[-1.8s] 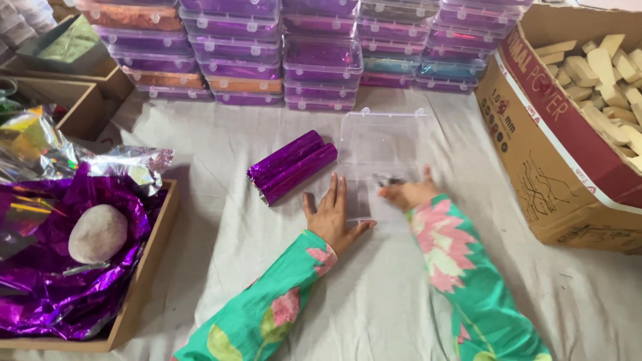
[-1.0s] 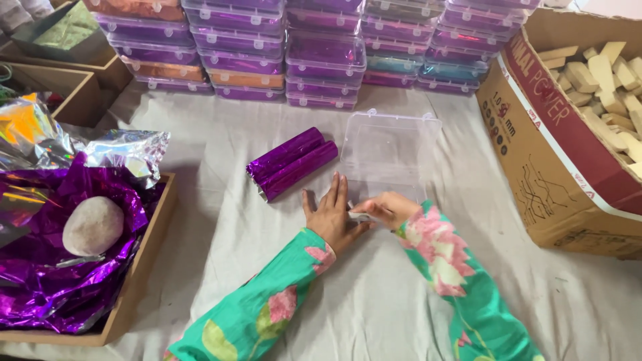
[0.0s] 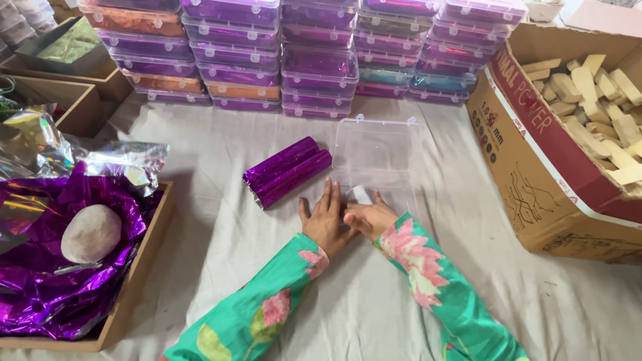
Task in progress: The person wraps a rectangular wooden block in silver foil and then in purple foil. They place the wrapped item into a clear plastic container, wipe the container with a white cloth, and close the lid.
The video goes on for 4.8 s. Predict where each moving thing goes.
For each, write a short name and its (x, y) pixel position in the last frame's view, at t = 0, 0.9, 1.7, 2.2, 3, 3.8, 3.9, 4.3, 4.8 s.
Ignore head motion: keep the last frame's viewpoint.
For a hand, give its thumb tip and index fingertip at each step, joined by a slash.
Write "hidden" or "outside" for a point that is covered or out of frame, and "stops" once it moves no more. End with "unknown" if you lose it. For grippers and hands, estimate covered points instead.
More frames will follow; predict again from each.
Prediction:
white cloth: (361, 200) (385, 210) (516, 142) (474, 190) stops
purple foil roll: (294, 178) (294, 178) (294, 178) (294, 178) (294, 178) (298, 174) (297, 173) (311, 131) (360, 136)
left hand: (359, 229)/(333, 183) (361, 225)/(329, 182) (367, 226)/(331, 181) (365, 225)/(329, 181) (361, 214)/(357, 173) (298, 170)/(296, 164) (307, 178)/(296, 170) (311, 138)/(314, 128) (358, 149)/(350, 130)
right hand: (345, 221)/(344, 216) (360, 227)/(378, 219) (559, 131)/(510, 126) (435, 180)/(448, 162) (360, 214)/(362, 182) (359, 213)/(359, 194) (359, 212)/(359, 194) (357, 211)/(356, 195) (426, 137)/(393, 127)

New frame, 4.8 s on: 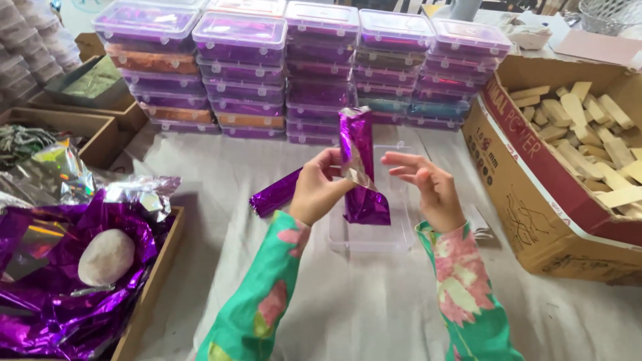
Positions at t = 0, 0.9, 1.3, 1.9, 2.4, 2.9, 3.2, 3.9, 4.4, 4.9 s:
purple foil roll: (360, 165) (374, 174) (363, 168) (372, 179) (374, 186) (374, 204) (374, 223) (372, 232) (371, 234) (363, 231)
left hand: (358, 177)/(351, 159) (377, 191)/(371, 168) (372, 184)/(366, 163) (374, 203)/(378, 164) (369, 208)/(359, 154) (369, 222)/(366, 196) (370, 237)/(367, 214) (367, 246)/(365, 224) (366, 254)/(361, 232) (355, 249)/(352, 227)
right hand: (421, 169)/(391, 158) (405, 167)/(394, 172) (400, 191)/(383, 167) (397, 194)/(391, 175) (388, 203)/(393, 180) (385, 220)/(384, 196) (387, 237)/(380, 206) (388, 248)/(377, 224) (395, 243)/(384, 219) (393, 227)/(385, 223)

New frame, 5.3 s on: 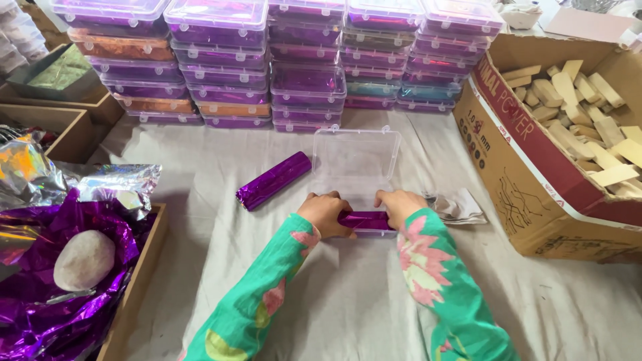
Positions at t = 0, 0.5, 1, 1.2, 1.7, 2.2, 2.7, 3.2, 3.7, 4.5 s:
purple foil roll: (274, 180) (274, 180) (274, 180) (274, 180) (274, 180) (275, 179) (272, 177) (308, 141) (361, 149) (357, 169)
left hand: (353, 240)/(349, 216) (351, 241)/(346, 218) (320, 210)/(324, 174) (320, 219)/(325, 187) (340, 217)/(337, 176) (286, 192)/(265, 160) (287, 186)/(268, 174) (312, 148)/(312, 141) (363, 167)/(358, 142) (346, 163)/(338, 132)
right hand: (393, 217)/(381, 204) (369, 236)/(358, 209) (367, 236)/(359, 212) (367, 236)/(358, 212) (368, 236)/(360, 213) (369, 236)/(360, 213) (370, 236)/(360, 213) (349, 218)/(345, 181) (373, 172)/(364, 161) (375, 183)/(376, 163)

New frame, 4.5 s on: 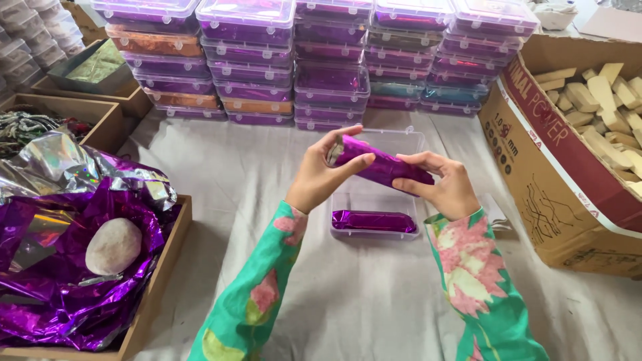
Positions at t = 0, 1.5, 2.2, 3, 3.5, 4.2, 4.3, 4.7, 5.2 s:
clear plastic hinged container: (376, 187) (376, 187) (376, 187) (376, 187) (376, 187) (378, 188) (377, 191) (380, 203) (375, 212)
purple foil roll: (382, 166) (375, 204) (377, 205) (372, 206) (375, 204) (377, 204) (376, 204) (377, 204) (387, 211)
left hand: (369, 160)/(362, 129) (353, 199)/(350, 188) (340, 204)/(341, 199) (360, 216)/(347, 204) (358, 198)/(354, 192) (356, 202)/(356, 197) (356, 202)/(356, 197) (349, 206)/(351, 194) (339, 186)/(336, 171)
right hand: (397, 182)/(399, 162) (386, 212)/(391, 194) (418, 208)/(412, 193) (401, 218)/(398, 203) (402, 207)/(405, 197) (405, 187)/(437, 136) (407, 183)/(435, 133) (423, 178)/(425, 162) (413, 226)/(411, 214)

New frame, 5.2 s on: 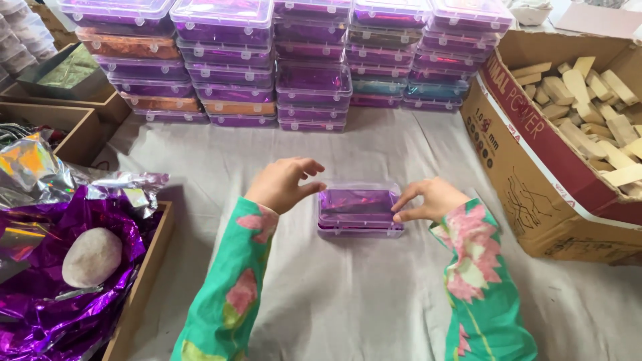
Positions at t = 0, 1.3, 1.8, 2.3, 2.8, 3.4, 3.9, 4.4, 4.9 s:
white cloth: (472, 208) (472, 208) (455, 208) (433, 211) (381, 242) (387, 250) (361, 223) (361, 212) (361, 208)
left hand: (323, 185)/(319, 171) (343, 244)/(355, 216) (352, 240)/(346, 208) (343, 238)/(344, 221) (377, 286)/(380, 253) (374, 247)/(379, 239) (342, 226)/(337, 192) (330, 219)/(331, 214) (347, 230)/(320, 188)
right hand: (398, 221)/(396, 209) (404, 233)/(407, 222) (437, 216)/(474, 189) (445, 204)/(441, 200) (381, 253)/(381, 229) (438, 223)/(399, 226) (403, 235)/(400, 224) (388, 186)/(389, 174) (363, 227)/(354, 199)

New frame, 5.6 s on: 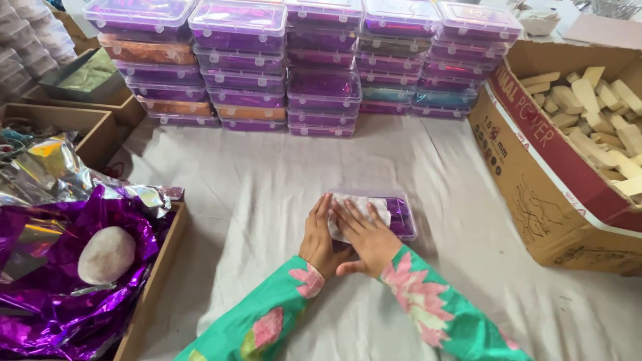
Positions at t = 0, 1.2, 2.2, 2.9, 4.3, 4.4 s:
white cloth: (358, 216) (379, 213) (370, 232) (397, 214) (364, 222) (376, 215)
right hand: (341, 270)/(338, 210) (356, 248)/(363, 200) (480, 188)/(415, 182) (362, 256)/(373, 203) (339, 269)/(341, 213) (355, 249)/(359, 203)

